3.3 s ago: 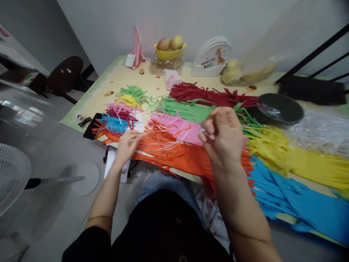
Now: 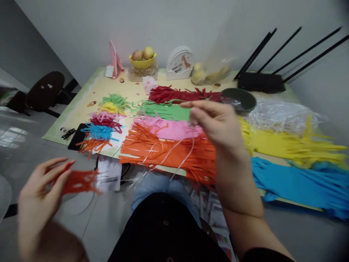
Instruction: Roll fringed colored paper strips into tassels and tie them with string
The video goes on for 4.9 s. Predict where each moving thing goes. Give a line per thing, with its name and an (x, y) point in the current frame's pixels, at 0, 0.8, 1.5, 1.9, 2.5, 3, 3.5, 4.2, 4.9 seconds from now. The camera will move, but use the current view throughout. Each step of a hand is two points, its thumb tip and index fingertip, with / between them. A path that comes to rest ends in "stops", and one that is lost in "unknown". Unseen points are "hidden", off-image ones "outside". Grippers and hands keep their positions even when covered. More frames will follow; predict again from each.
needle with thin string: (184, 107) (173, 112) (171, 116) (196, 108) (175, 114) (170, 113) (172, 112) (174, 118) (192, 107)
orange fringed paper bundle: hidden (176, 108) (167, 121) (152, 133) (166, 137) stops
blue fringed paper bundle: (99, 131) (99, 131) (99, 131) (99, 131) (120, 109) (167, 115) (168, 114) (170, 118) (166, 130)
right hand: (189, 110)/(183, 109) (173, 113)/(174, 117) (172, 116)/(171, 116) (196, 106)/(196, 110) (175, 116)/(174, 118) (171, 115)/(167, 119) (173, 115)/(169, 120) (174, 117)/(171, 111) (191, 109)/(194, 113)

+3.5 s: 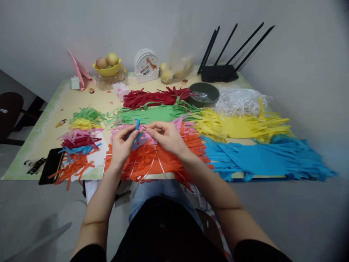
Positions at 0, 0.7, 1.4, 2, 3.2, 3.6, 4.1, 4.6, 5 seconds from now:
needle with thin string: (143, 127) (147, 132) (163, 116) (158, 113) (148, 118) (148, 123) (166, 112) (162, 116) (159, 117)
blue fringed paper bundle: (137, 133) (141, 137) (140, 153) stops
dark red fringed paper bundle: (79, 142) (79, 142) (79, 142) hidden (136, 122) (140, 127) (127, 138) (132, 139) (132, 139)
left hand: (140, 131)/(139, 125) (144, 135)/(148, 132) (100, 135)/(100, 140) unknown
right hand: (144, 130)/(143, 134) (146, 133)/(144, 124) (161, 120)/(166, 121) (155, 116)/(160, 118) (148, 121)/(151, 124) (149, 125)/(146, 119) (162, 114)/(167, 115) (160, 119)/(163, 120) (158, 120)/(162, 121)

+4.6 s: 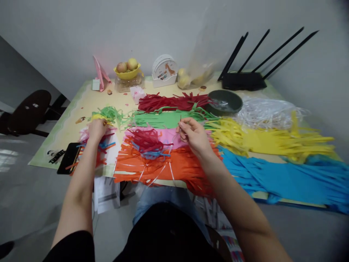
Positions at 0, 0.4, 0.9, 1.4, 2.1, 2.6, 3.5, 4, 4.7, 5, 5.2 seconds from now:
needle with thin string: (180, 120) (177, 121) (179, 122) (178, 121) (174, 122) (167, 121) (176, 125) (192, 116) (169, 116) (168, 121) (169, 122)
pink fringed paper bundle: (87, 133) (87, 133) (87, 133) (89, 133) (85, 107) (186, 135) (170, 136) (157, 143) stops
yellow fringed paper bundle: (98, 117) (98, 117) (98, 117) (98, 117) (98, 117) (98, 117) (98, 117) (98, 117) (156, 124) (169, 126) (171, 127)
left hand: (107, 126)/(107, 125) (111, 130)/(111, 129) (111, 130)/(110, 128) (111, 129)/(111, 129) (88, 102)/(79, 102) (163, 123)/(160, 118) (169, 136)/(169, 136) (111, 133)/(113, 135) (158, 122)/(157, 118) (171, 126)/(166, 119) (172, 127)/(168, 121)
right hand: (178, 123)/(180, 124) (176, 125)/(179, 126) (178, 125)/(180, 126) (177, 125)/(178, 126) (172, 124)/(174, 125) (168, 125)/(168, 129) (175, 124)/(177, 125) (191, 118)/(192, 120) (171, 119)/(170, 122) (169, 124)/(169, 127) (169, 123)/(170, 127)

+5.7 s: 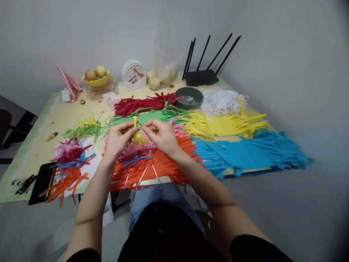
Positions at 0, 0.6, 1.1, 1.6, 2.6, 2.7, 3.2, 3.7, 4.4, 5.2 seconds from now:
needle with thin string: (140, 125) (145, 128) (152, 121) (163, 116) (144, 122) (133, 126) (142, 121) stops
yellow fringed paper bundle: (138, 133) (140, 135) (133, 138) (137, 138) stops
green fringed paper bundle: (88, 128) (88, 128) (88, 128) (85, 129) (92, 130) (113, 130) (144, 132) (141, 130) (141, 132) (141, 135)
left hand: (142, 130)/(141, 125) (141, 132)/(143, 129) (147, 143)/(148, 144) (99, 133)/(97, 133) (90, 110)/(92, 106) (112, 114)/(114, 110) (141, 124)/(143, 120) (141, 124)/(139, 120) stops
right hand: (141, 128)/(143, 131) (142, 128)/(142, 122) (152, 121)/(156, 123) (160, 118)/(166, 118) (140, 125)/(143, 122) (133, 128)/(134, 123) (139, 121)/(140, 122) (147, 124)/(143, 123) (146, 125)/(142, 126) (144, 124)/(143, 126)

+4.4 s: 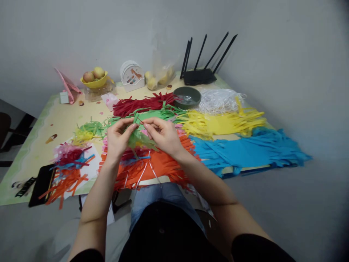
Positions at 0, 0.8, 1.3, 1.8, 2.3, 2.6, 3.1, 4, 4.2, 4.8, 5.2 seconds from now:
needle with thin string: (142, 123) (141, 123) (144, 124) (158, 113) (156, 118) (145, 125) (129, 133) (133, 131) (135, 133) (158, 116) (150, 121)
green fringed paper bundle: (139, 132) (139, 135) (138, 137) (137, 147) stops
orange fringed paper bundle: (65, 184) (65, 184) (65, 184) (65, 184) (52, 194) (71, 176) (117, 147) (124, 147) (125, 148) (138, 164) (138, 164)
blue fringed paper bundle: (70, 165) (70, 165) (70, 165) (70, 165) (70, 165) (70, 165) (70, 165) (70, 165) (70, 165) (70, 165) (60, 179)
left hand: (138, 125)/(136, 121) (137, 125)/(136, 121) (136, 127)/(137, 123) (147, 141)/(148, 140) (82, 179)/(83, 182) (79, 165)/(80, 162) (124, 135)/(123, 130) (126, 134)/(127, 131) (129, 135)/(132, 133) (101, 145)/(105, 144) (90, 157)/(91, 157)
right hand: (144, 126)/(140, 126) (141, 124)/(141, 127) (143, 124)/(142, 119) (160, 110)/(165, 113) (155, 119)/(158, 119) (144, 128)/(146, 127) (132, 137)/(133, 140) (132, 134)/(135, 136) (131, 135)/(133, 128) (156, 116)/(161, 116) (147, 124)/(151, 123)

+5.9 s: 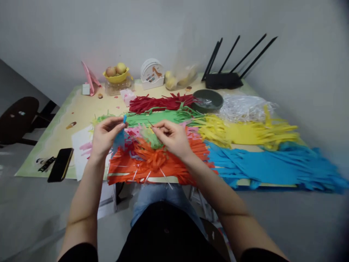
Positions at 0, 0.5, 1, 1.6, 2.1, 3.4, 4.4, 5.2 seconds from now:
needle with thin string: (151, 125) (151, 125) (153, 127) (158, 130) (180, 112) (149, 130) (152, 126) (155, 125)
blue fringed paper bundle: (121, 135) (144, 135) (150, 130) (153, 132) (153, 154) stops
dark red fringed paper bundle: (87, 144) (87, 144) (87, 144) (87, 144) (87, 144) (132, 130) (144, 141) (147, 143)
left hand: (126, 124)/(124, 119) (148, 125)/(145, 120) (151, 129)/(152, 126) (152, 132)/(153, 132) (139, 134)/(140, 136) (124, 115)/(122, 116) (147, 128)/(147, 126) (150, 128)/(150, 125)
right hand: (152, 129)/(153, 132) (152, 129)/(152, 133) (153, 129)/(152, 124) (156, 131)/(151, 127) (179, 114)/(180, 115) (151, 130)/(150, 130) (153, 127)/(156, 131) (156, 127)/(159, 131)

